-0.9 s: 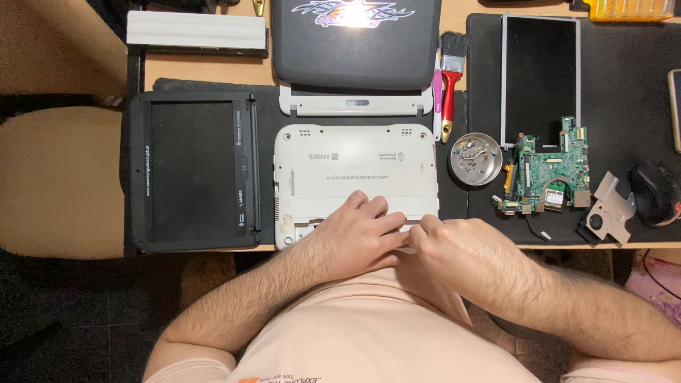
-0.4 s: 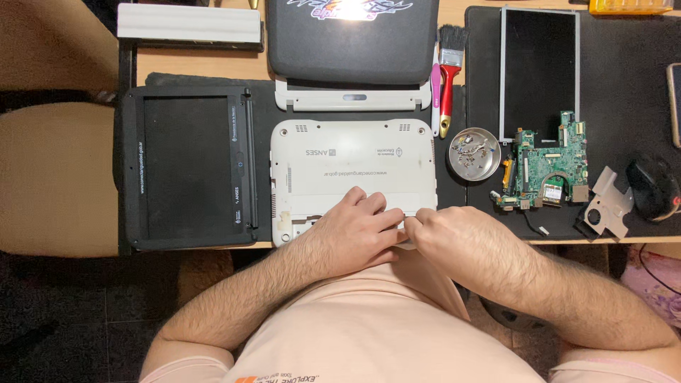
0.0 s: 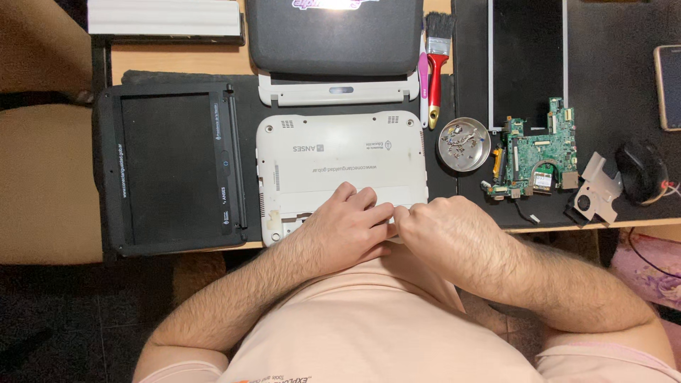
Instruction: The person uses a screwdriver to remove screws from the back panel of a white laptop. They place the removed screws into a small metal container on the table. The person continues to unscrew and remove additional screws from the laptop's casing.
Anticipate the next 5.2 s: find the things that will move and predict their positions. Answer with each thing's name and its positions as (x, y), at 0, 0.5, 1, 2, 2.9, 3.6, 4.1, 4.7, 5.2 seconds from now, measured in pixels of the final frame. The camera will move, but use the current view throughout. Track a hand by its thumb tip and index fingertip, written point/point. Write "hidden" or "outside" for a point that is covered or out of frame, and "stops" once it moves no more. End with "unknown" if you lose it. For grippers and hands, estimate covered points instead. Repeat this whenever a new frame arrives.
orange and red screwdriver: hidden (460, 236) (519, 169) (502, 144) (513, 144) (413, 196) (388, 200) (385, 203) (383, 206)
left hand: (395, 248)/(384, 230) (392, 253)/(402, 223) (353, 223)/(351, 219) (330, 207)/(324, 216) (331, 207)/(324, 216) (317, 206)/(324, 207) (338, 217)/(335, 213) (335, 213)/(334, 215) (332, 210)/(331, 216)
right hand: (420, 227)/(420, 228) (445, 234)/(441, 233) (501, 163)/(519, 150) (489, 137)/(512, 128) (499, 139)/(525, 130) (403, 200)/(424, 186) (380, 205)/(397, 192) (377, 209)/(395, 196) (373, 210)/(391, 198)

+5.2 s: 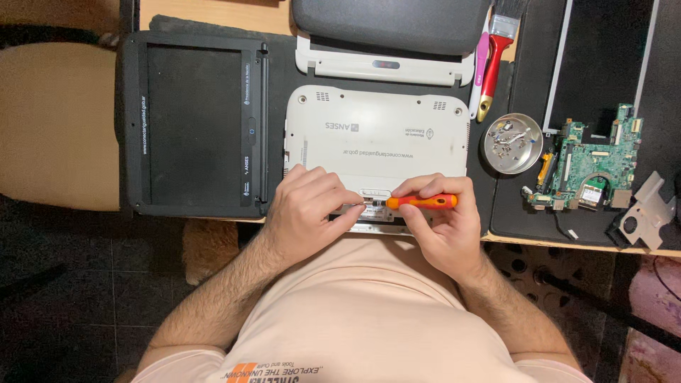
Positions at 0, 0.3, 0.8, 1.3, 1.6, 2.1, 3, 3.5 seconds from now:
orange and red screwdriver: (417, 201) (418, 200) (387, 200) (381, 202) (381, 204) hidden hidden hidden
left hand: (361, 198)/(359, 203) (357, 201)/(358, 195) (345, 226)/(339, 219) (350, 233)/(341, 221) (352, 232)/(343, 219) (351, 233)/(343, 219) (350, 231)/(332, 218) (348, 230)/(331, 219)
right hand: (405, 203)/(427, 193) (408, 201)/(429, 190) (373, 203)/(382, 186) (370, 206)/(376, 190) (369, 208)/(375, 193) (371, 209)/(374, 217) (366, 222)/(367, 215) (353, 227)/(347, 213)

